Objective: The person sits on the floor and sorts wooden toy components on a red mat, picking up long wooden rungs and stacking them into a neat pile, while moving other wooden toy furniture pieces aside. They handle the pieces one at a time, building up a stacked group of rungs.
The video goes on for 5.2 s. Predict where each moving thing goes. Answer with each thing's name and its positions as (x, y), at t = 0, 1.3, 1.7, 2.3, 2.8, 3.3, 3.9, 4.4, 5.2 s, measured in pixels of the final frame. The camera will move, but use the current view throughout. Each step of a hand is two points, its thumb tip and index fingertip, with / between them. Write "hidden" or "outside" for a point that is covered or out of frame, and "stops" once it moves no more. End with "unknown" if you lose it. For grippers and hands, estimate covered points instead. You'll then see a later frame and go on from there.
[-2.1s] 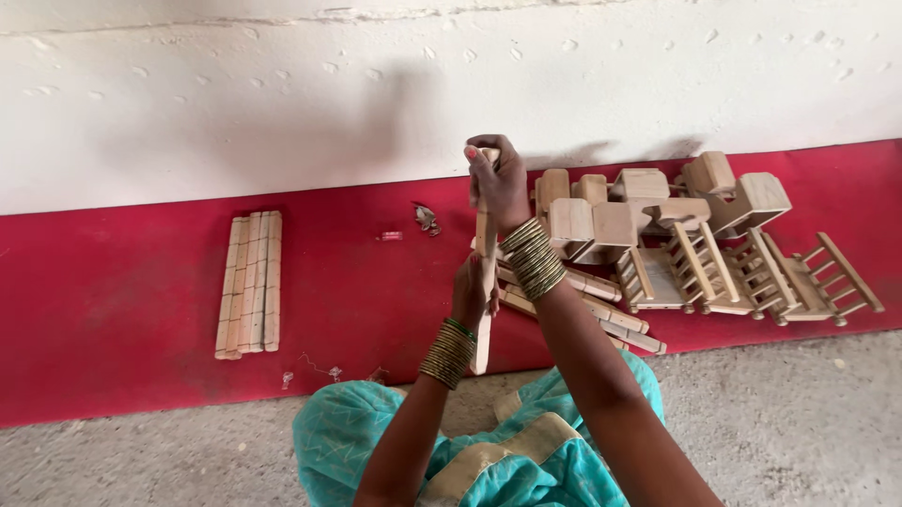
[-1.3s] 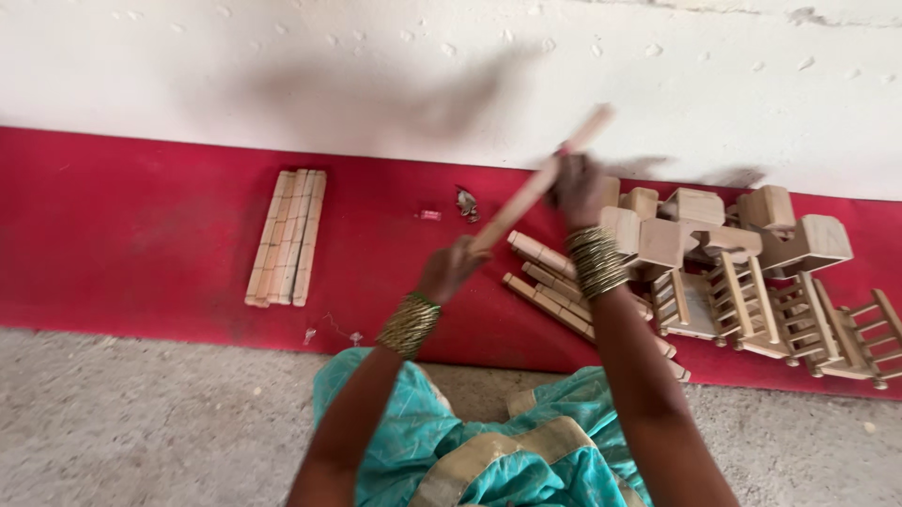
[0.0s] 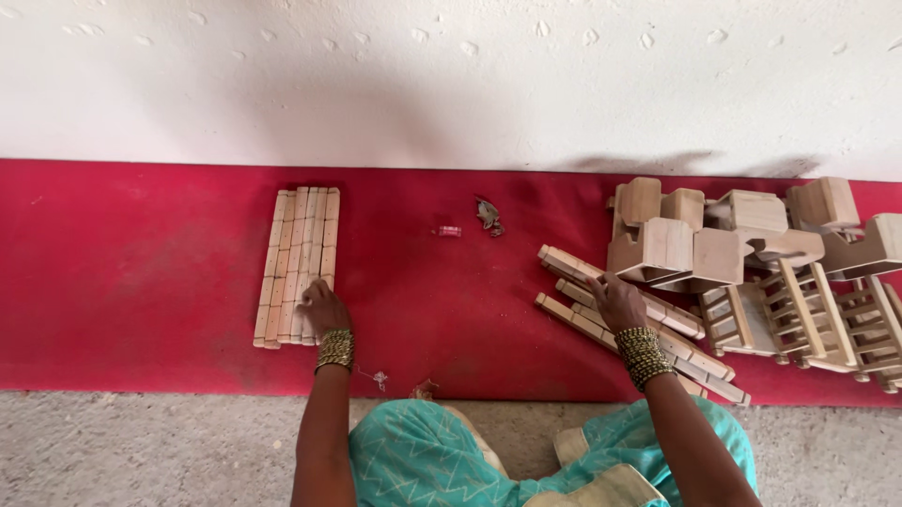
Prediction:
long grooved wooden rung: (620, 292) (628, 290) (639, 294) (541, 295) (511, 280) (476, 288) (447, 267) (440, 271) hidden
left hand: (337, 313)/(319, 292) (346, 295)/(331, 273) (481, 282)/(465, 261) (499, 222)/(495, 219) (472, 230)/(471, 228) (411, 251)/(406, 247) (390, 250)/(394, 248) (406, 248)/(405, 240) (513, 208)/(515, 202)
right hand: (589, 280)/(599, 287) (584, 292)/(602, 287) (604, 271)/(610, 270) (537, 228)/(517, 227) (520, 240)/(499, 230) (543, 273)/(542, 265) (493, 295)/(506, 294) (481, 261)/(473, 264) (516, 254)/(509, 246)

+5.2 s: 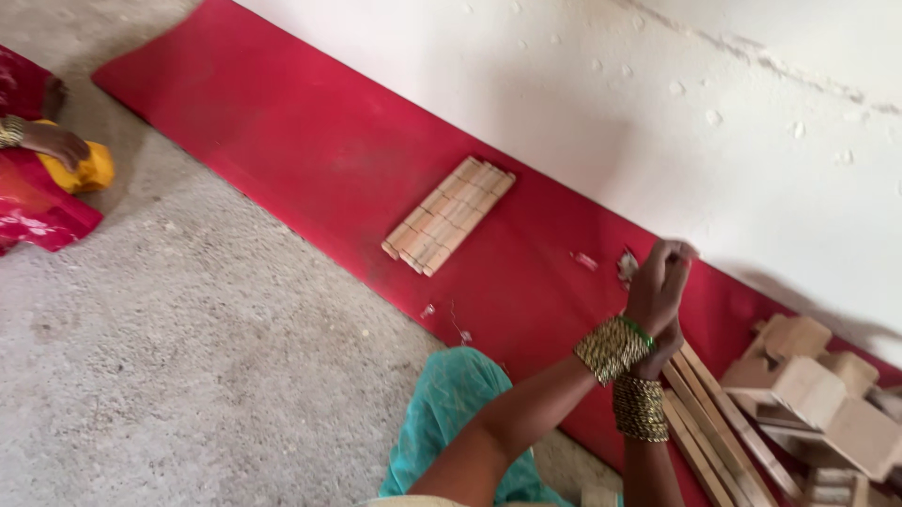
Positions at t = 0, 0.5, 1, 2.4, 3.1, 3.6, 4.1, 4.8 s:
long grooved wooden rung: hidden hidden (616, 301) (595, 267) (594, 245) (629, 301) (620, 303) (498, 232)
left hand: (686, 255)/(688, 253) (649, 229)/(656, 236) (641, 234)/(643, 238) (627, 257)/(627, 266) (606, 200)/(614, 216) (651, 302)/(649, 282) (589, 319)/(580, 296) (479, 270)/(502, 243)
right hand: (657, 300)/(652, 292) (638, 299)/(629, 286) (629, 324)/(640, 301) (631, 337)/(645, 329) (659, 343)/(662, 327) (799, 303)/(769, 285) (852, 305)/(813, 314) (765, 366)/(740, 372)

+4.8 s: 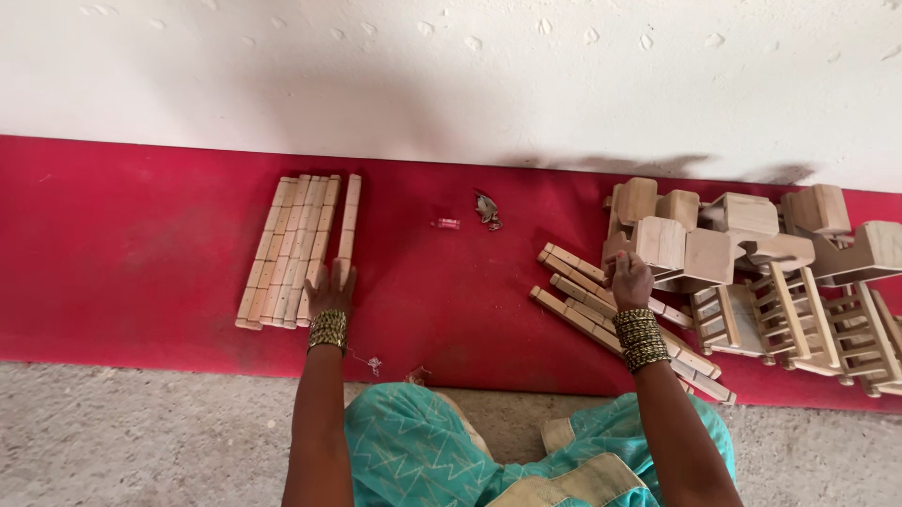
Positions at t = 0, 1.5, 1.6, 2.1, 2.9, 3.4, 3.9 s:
long grooved wooden rung: (347, 245) (331, 256) stops
long grooved wooden rung: (595, 332) (505, 292) (505, 289) (507, 287) (534, 281) (541, 278) (541, 278)
left hand: (349, 294)/(355, 256) (476, 250)/(486, 247) (484, 249)/(495, 243) (500, 257)/(511, 245) (520, 233)/(527, 240) (553, 249)/(556, 244) (543, 241)/(544, 238)
right hand: (622, 245)/(607, 259) (540, 265)/(520, 271) (524, 269)/(497, 269) (558, 278)/(528, 278) (573, 269)/(555, 252) (563, 287)/(546, 275) (564, 284)/(541, 304)

